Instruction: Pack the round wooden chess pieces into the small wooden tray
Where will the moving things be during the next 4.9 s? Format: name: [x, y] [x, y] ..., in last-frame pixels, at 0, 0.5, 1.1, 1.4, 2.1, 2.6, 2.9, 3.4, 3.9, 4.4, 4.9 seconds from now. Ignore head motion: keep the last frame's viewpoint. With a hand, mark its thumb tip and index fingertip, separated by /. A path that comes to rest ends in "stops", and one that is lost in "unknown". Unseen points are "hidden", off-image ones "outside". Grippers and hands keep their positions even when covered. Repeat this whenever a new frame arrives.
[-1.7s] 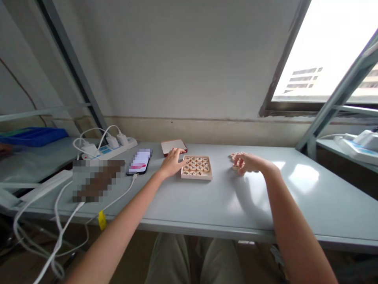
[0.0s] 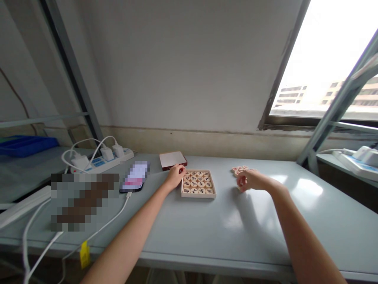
round wooden chess piece: [240, 184] [190, 173] stops
round wooden chess piece: hidden hidden [232, 171] [212, 166] [198, 174] stops
round wooden chess piece: hidden hidden hidden hidden [228, 171] [205, 173] stops
round wooden chess piece: hidden hidden hidden hidden hidden hidden hidden [233, 170] [210, 176] stops
left hand: [185, 170]/[187, 172] [187, 167]/[190, 171] [190, 170]/[191, 173] [192, 171]/[192, 173] [189, 170]/[192, 172] [189, 170]/[191, 172] [189, 170]/[191, 171] [182, 169]/[181, 173] [185, 177]/[179, 180] [186, 176]/[180, 182] [186, 177]/[180, 183]
right hand: [241, 189]/[240, 187] [192, 174]/[189, 171] [236, 174]/[233, 170] [213, 171]/[210, 165] [225, 170]/[223, 167] [207, 174]/[205, 172] [209, 171]/[206, 167] [233, 170]/[230, 170] [210, 177]/[208, 174] [234, 167]/[237, 164] [224, 169]/[222, 168]

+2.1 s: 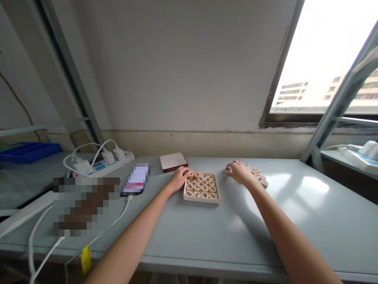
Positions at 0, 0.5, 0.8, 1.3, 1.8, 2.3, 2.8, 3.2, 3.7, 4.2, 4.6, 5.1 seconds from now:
round wooden chess piece: [229, 170] [206, 174] stops
round wooden chess piece: hidden hidden hidden [234, 169] [211, 176] stops
round wooden chess piece: hidden hidden hidden hidden hidden hidden [225, 170] [189, 178] stops
round wooden chess piece: hidden hidden hidden hidden hidden hidden hidden hidden hidden [227, 172] [202, 175] [198, 178]
left hand: [189, 171]/[192, 173] [190, 171]/[192, 173] [190, 171]/[192, 172] [182, 170]/[181, 175] [185, 178]/[179, 181] [186, 178]/[180, 184] [186, 178]/[181, 185] [188, 172]/[181, 184] [192, 176]/[181, 185] [193, 178]/[181, 185] [194, 178]/[181, 183] [188, 171]/[183, 183]
right hand: [226, 170]/[224, 167] [207, 175]/[206, 173] [209, 172]/[207, 167] [234, 169]/[231, 169] [211, 177]/[209, 174] [235, 166]/[238, 164] [224, 169]/[223, 168] [193, 180]/[188, 177] [241, 173]/[239, 175] [228, 173]/[226, 172] [203, 178]/[202, 175] [200, 178]/[199, 176]

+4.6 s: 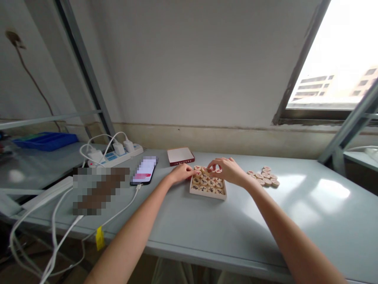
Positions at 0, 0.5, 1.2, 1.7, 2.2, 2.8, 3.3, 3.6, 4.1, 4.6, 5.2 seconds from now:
round wooden chess piece: hidden [251, 177] [226, 168] [211, 174] [212, 175] [212, 175] [212, 175] [212, 175] hidden hidden hidden
round wooden chess piece: hidden hidden hidden hidden [249, 179] [220, 176] [220, 176] [219, 177] [219, 177] hidden hidden
round wooden chess piece: hidden hidden hidden hidden hidden hidden hidden hidden [249, 169] [195, 177] [197, 178]
left hand: [201, 173]/[188, 177] [195, 165]/[189, 176] [195, 167]/[188, 176] [196, 167]/[189, 176] [199, 169]/[191, 177] [200, 175]/[189, 178] [200, 175]/[189, 179] [199, 179]/[187, 184] [199, 178]/[188, 184] [195, 172]/[189, 183] [201, 178]/[187, 182]
right hand: [210, 173]/[209, 170] [207, 173]/[206, 171] [226, 170]/[224, 168] [213, 177]/[209, 172] [250, 181]/[248, 180] [220, 177]/[218, 173] [221, 178]/[219, 172] [253, 168]/[256, 163] [250, 170]/[247, 174] [196, 181]/[194, 176] [250, 179]/[248, 175]

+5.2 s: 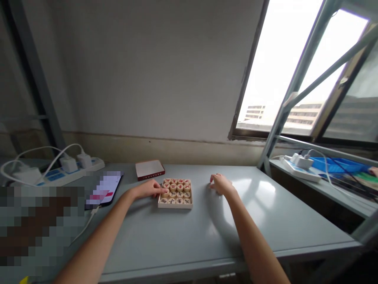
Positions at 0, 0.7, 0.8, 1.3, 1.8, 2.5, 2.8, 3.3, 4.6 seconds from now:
round wooden chess piece: [211, 186] [195, 176] [187, 179] [173, 189] [173, 191] [173, 191] [173, 191] hidden hidden
round wooden chess piece: hidden hidden hidden [221, 192] [221, 192] [221, 192] [216, 190] [209, 181] [182, 191]
left hand: [169, 191]/[155, 197] [169, 187]/[157, 197] [169, 184]/[157, 196] [168, 190]/[157, 198] [167, 188]/[156, 197] [162, 197]/[156, 204] [164, 192]/[157, 200] stops
right hand: [212, 187]/[211, 183] [195, 176]/[196, 174] [185, 180]/[186, 177] [173, 195]/[175, 188] [196, 181]/[196, 176] [223, 190]/[219, 187] [221, 190]/[217, 190] [208, 184]/[207, 180] [216, 191]/[215, 191]

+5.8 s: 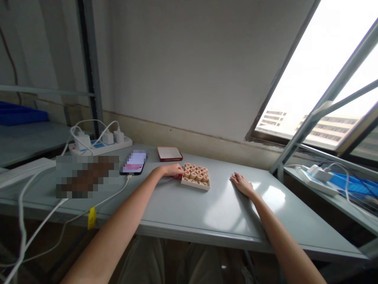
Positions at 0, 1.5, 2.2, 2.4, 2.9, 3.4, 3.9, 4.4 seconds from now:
round wooden chess piece: hidden [231, 185] [203, 180] [193, 178] stops
round wooden chess piece: hidden hidden hidden [235, 192] [235, 192] [211, 181] [202, 180] [201, 180]
left hand: [183, 174]/[178, 176] [190, 178]/[179, 183] [190, 175]/[180, 182] [189, 176]/[180, 182] [190, 175]/[180, 182] [186, 172]/[180, 182] stops
right hand: [232, 177]/[232, 173] [232, 184]/[228, 183] [218, 179]/[215, 175] [197, 178]/[195, 172] [231, 188]/[229, 186] [210, 182]/[210, 181] [204, 182]/[202, 179] [205, 179]/[202, 178]

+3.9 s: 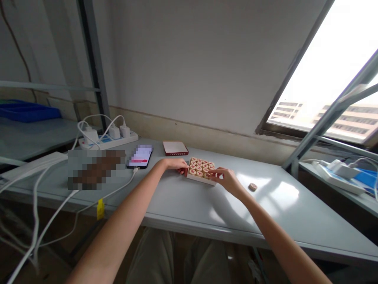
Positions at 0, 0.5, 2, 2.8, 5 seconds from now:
red and orange box lid: [175, 148] [175, 148] [175, 148] [176, 148] [202, 171]
round wooden chess piece: [253, 187] [253, 187] [246, 181] [215, 175] hidden
left hand: [191, 167]/[185, 176] [191, 168]/[185, 176] [183, 153]/[184, 156] [180, 153]/[179, 144] [250, 176]/[251, 173]
right hand: [210, 176]/[208, 173] [211, 173]/[208, 172] [248, 183]/[244, 181] [217, 172]/[215, 171] unknown

